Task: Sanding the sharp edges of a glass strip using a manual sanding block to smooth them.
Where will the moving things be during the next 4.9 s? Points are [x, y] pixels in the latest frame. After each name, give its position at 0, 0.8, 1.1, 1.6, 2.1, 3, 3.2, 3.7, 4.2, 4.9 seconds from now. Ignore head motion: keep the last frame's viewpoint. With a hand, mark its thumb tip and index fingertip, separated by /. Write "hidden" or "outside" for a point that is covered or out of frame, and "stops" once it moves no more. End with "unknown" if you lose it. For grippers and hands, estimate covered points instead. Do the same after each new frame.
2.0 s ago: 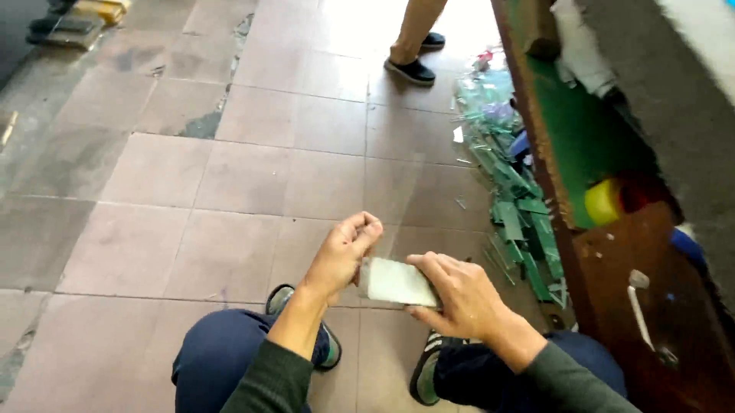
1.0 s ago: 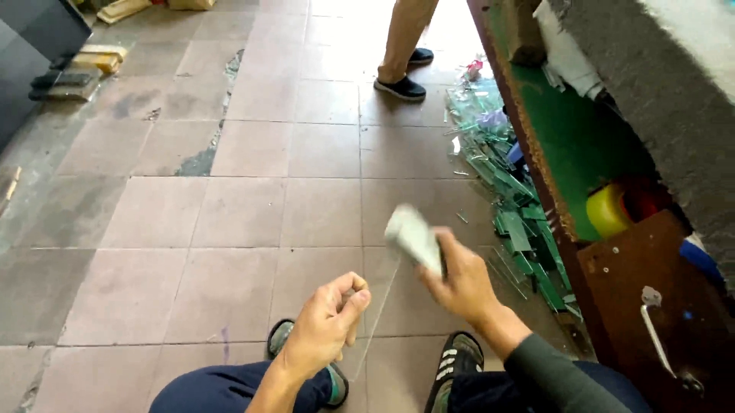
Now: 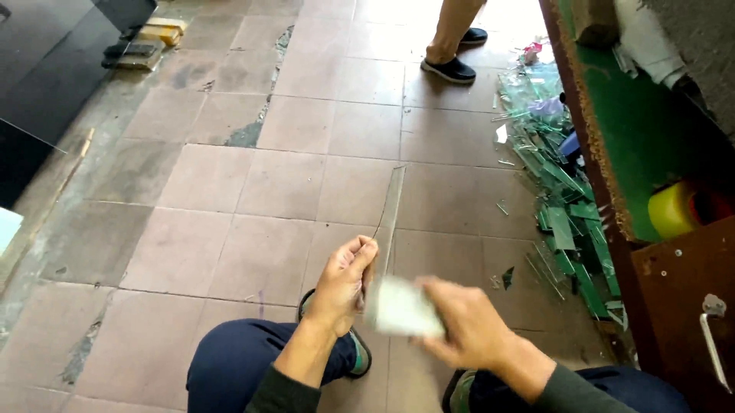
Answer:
grey sanding block: [409, 309] [440, 273] [451, 262] [476, 206] [474, 219] [436, 263] [430, 276] [459, 228] [438, 258] [438, 252]
clear glass strip: [386, 235] [430, 249] [437, 243] [421, 275] [384, 239] [410, 232] [418, 240] [418, 285] [414, 267] [410, 268]
left hand: [374, 241]/[373, 260] [401, 265]/[409, 276] [422, 268]/[415, 279] [412, 270]/[404, 285] [370, 246]/[378, 257] [390, 251]/[395, 264] [389, 258]/[398, 269] [406, 269]/[407, 281] [398, 268]/[402, 280] [391, 271]/[395, 284]
right hand: [412, 338]/[414, 293] [441, 296]/[446, 263] [450, 286]/[455, 246] [470, 228]/[485, 215] [468, 241]/[481, 224] [436, 293]/[441, 254] [431, 301]/[433, 259] [457, 255]/[469, 228] [437, 284]/[446, 252] [438, 282]/[450, 254]

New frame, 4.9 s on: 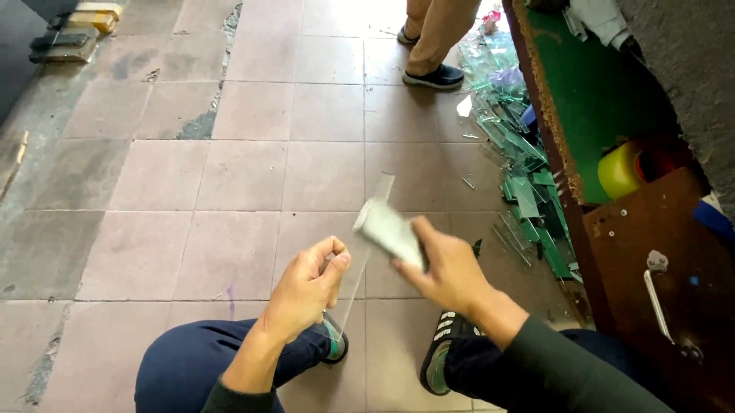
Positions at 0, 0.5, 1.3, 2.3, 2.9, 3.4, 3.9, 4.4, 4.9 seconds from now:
grey sanding block: [393, 235] [463, 206] [449, 213] [441, 220] [440, 219] [393, 235] [394, 244] [406, 231] [434, 191]
clear glass strip: [363, 255] [358, 239] [353, 241] [356, 238] [363, 239] [359, 242] [368, 259] [378, 259] [377, 263]
left hand: [344, 259]/[349, 273] [345, 250]/[346, 260] [342, 256]/[344, 258] [336, 252]/[344, 255] [343, 255]/[351, 259] [339, 249]/[348, 260] [349, 255]/[357, 269] [355, 257]/[363, 273] [354, 258]/[361, 274]
right hand: [394, 266]/[406, 237] [456, 195]/[449, 206] [442, 199]/[437, 212] [431, 207]/[428, 216] [430, 207]/[429, 215] [393, 262]/[405, 231] [397, 270]/[401, 234] [406, 256]/[413, 218] [429, 217]/[446, 191]

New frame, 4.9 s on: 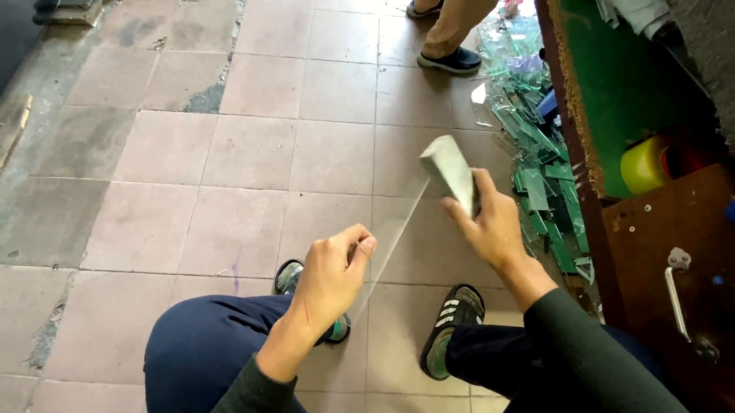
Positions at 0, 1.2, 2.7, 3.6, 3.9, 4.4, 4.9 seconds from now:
grey sanding block: [451, 177] [401, 226] [432, 188] [428, 195] stops
right hand: [445, 203]/[463, 178] [403, 253]/[412, 220] [429, 215]/[445, 187] [422, 216]/[442, 199] stops

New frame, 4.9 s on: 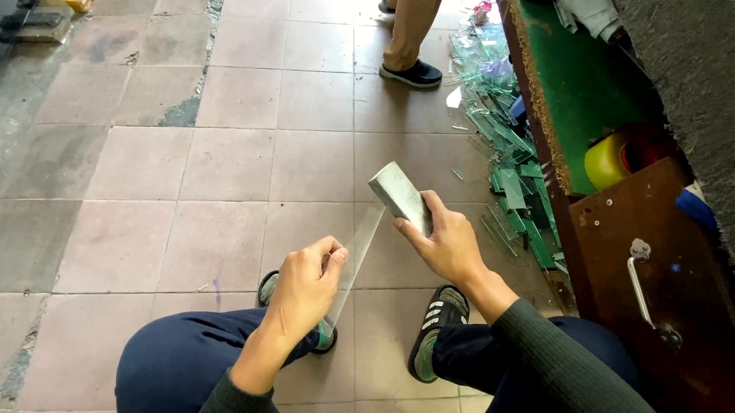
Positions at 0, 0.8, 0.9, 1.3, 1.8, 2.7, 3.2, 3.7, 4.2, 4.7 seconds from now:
grey sanding block: [402, 201] [401, 201] [401, 202] [401, 202] [402, 193] [379, 225] [342, 290] [341, 295] stops
clear glass strip: [357, 257] [356, 257] [356, 257] [357, 257] [354, 255] [349, 246] [309, 208] stops
left hand: [339, 254]/[344, 271] [338, 254]/[345, 271] [339, 253]/[344, 270] [339, 253]/[344, 270] [337, 251]/[342, 267] [329, 242]/[336, 257] [294, 220]/[306, 233] stops
right hand: [394, 221]/[415, 203] [394, 222]/[415, 204] [394, 222]/[415, 204] [395, 221]/[414, 203] [396, 216]/[414, 201] [377, 255]/[390, 223] [350, 321]/[347, 273] stops

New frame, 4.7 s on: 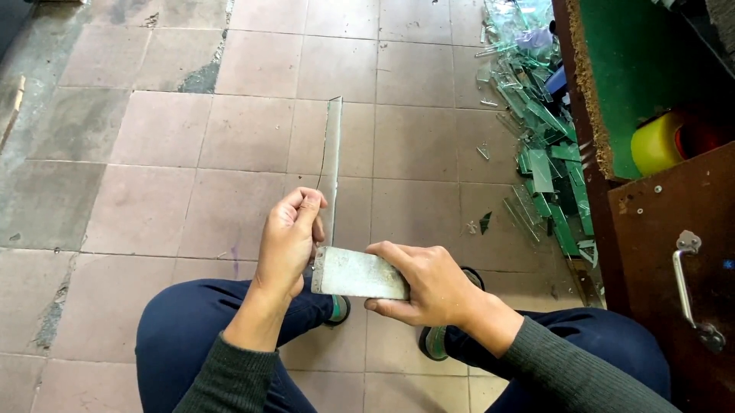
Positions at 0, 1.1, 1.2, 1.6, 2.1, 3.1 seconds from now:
grey sanding block: [361, 273] [419, 181] [432, 173] [411, 191] [419, 180] [436, 212]
clear glass strip: [328, 180] [388, 220] [389, 226] [383, 223] [392, 228] [412, 289]
left hand: [314, 192]/[324, 207] [367, 218]/[373, 237] [371, 221]/[378, 241] [364, 224]/[371, 240] [371, 225]/[377, 241] [406, 239]/[401, 251]
right hand: [370, 303]/[365, 256] [420, 215]/[433, 179] [428, 205]/[447, 175] [415, 224]/[427, 187] [418, 214]/[434, 182] [459, 188]/[412, 193]

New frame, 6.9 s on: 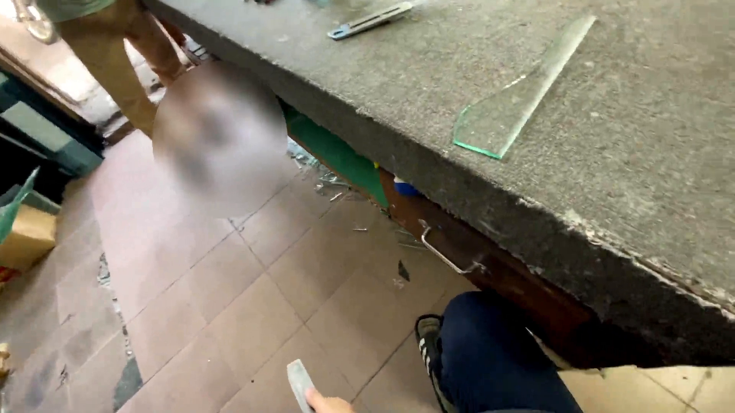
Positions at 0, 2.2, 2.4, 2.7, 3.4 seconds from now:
clear glass strip: [519, 98] [454, 128] [456, 122] [379, 140] [243, 397]

